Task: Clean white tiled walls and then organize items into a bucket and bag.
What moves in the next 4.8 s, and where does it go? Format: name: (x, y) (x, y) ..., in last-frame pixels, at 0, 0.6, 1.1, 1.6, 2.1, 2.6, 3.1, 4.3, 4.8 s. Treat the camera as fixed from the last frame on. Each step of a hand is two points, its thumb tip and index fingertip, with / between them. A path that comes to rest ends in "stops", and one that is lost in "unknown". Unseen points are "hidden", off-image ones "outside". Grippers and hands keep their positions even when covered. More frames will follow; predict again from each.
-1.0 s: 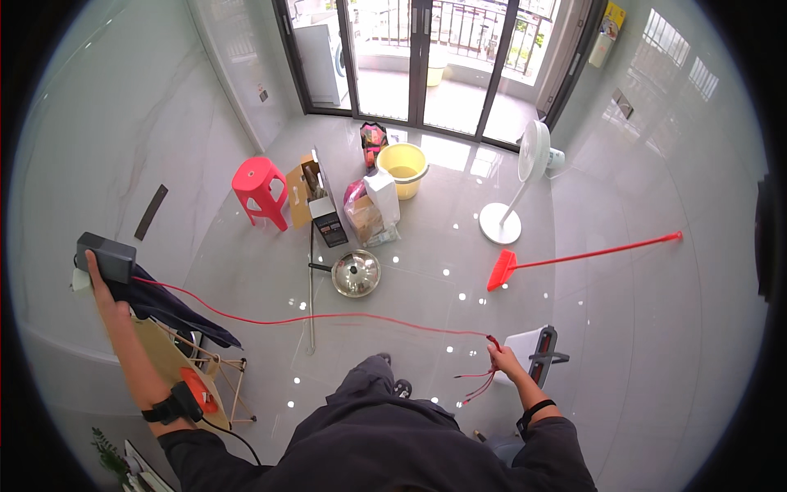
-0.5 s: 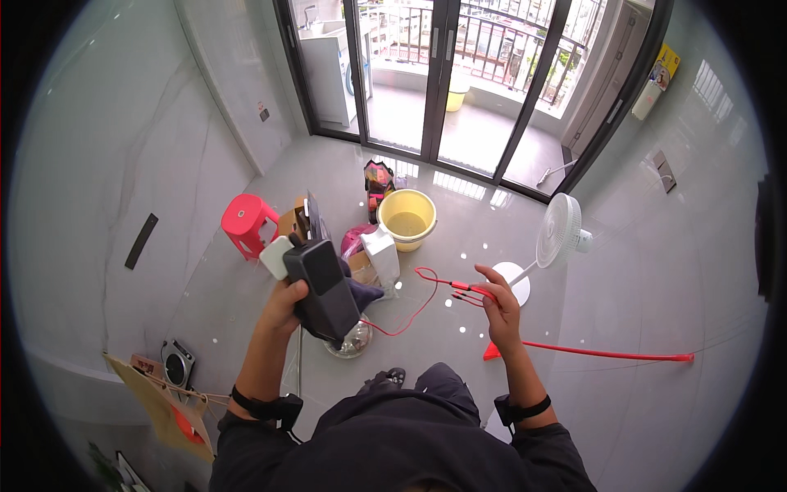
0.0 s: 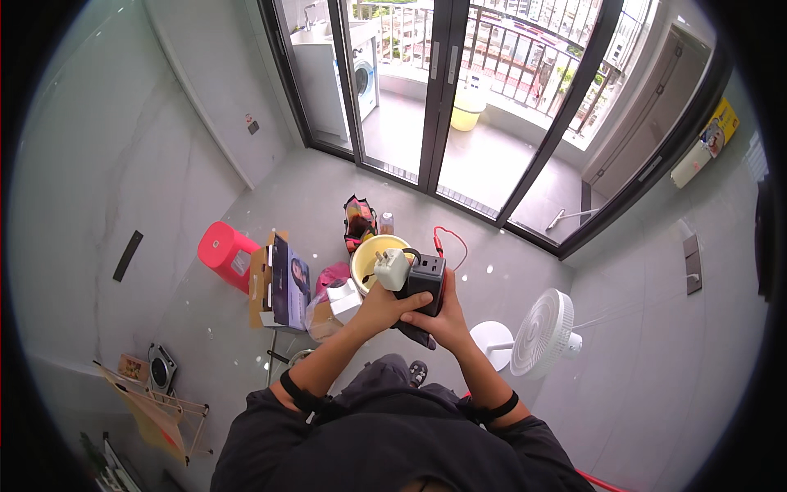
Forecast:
black power bank with red cable and charger: (424, 283) (474, 146) (444, 111) (382, 116) (352, 171) (363, 178) (343, 191) (366, 233) (352, 227)
dark folded umbrella: (414, 332) (426, 144) (397, 168) (378, 184) (401, 198) (409, 192) (409, 194) (416, 199) (416, 202)
left hand: (428, 296)/(411, 261) (466, 123)/(456, 115) (421, 108)/(423, 120) (395, 162)/(397, 170) (415, 184)/(419, 183) (419, 166)/(421, 165) (417, 165)/(421, 164) (420, 174)/(423, 171) (422, 179)/(424, 176)
right hand: (402, 318)/(429, 267) (474, 147)/(463, 148) (444, 103)/(435, 112) (382, 114)/(377, 124) (357, 167)/(348, 180) (368, 170)/(364, 184) (351, 186)/(344, 194) (367, 225)/(364, 228) (363, 219)/(361, 220)

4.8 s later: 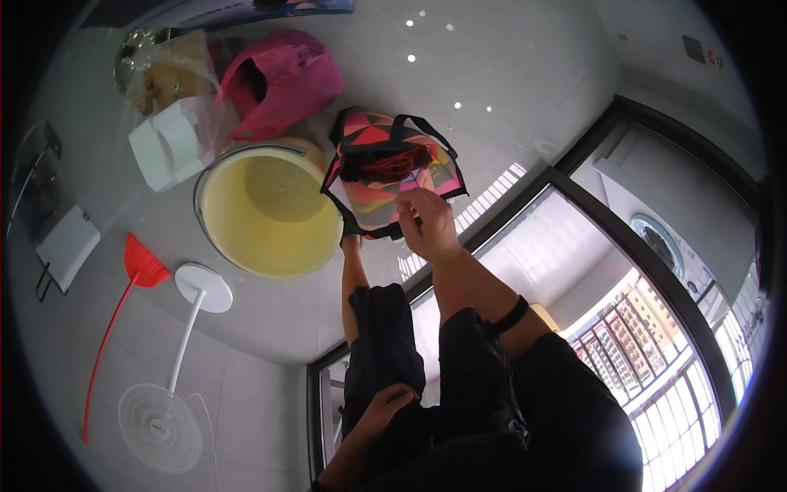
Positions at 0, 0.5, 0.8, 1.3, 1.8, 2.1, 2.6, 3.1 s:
dark folded umbrella: (385, 342) (385, 308) (386, 305) (382, 246) (424, 207) (462, 170) (549, 87) (605, 15)
multicolored geometric tote bag: (391, 172) (391, 172) (392, 170) (401, 159) (393, 163) (463, 147) (664, 87) (673, 64)
clear bottle with amber liquid: hidden hidden hidden hidden hidden hidden (623, 123) (653, 45)
left hand: (412, 395)/(418, 397) (398, 340)/(406, 335) (398, 344)/(406, 340) (407, 253)/(399, 259) (403, 233)/(382, 233) (419, 245)/(392, 237) (578, 168)/(551, 149) (632, 70)/(612, 50)
right hand: (400, 206)/(398, 198) (433, 152)/(453, 126) (388, 238)/(384, 227) (388, 214)/(392, 202) (397, 249)/(377, 231) (488, 222)/(478, 192) (710, 151)/(707, 146) (699, 103)/(697, 100)

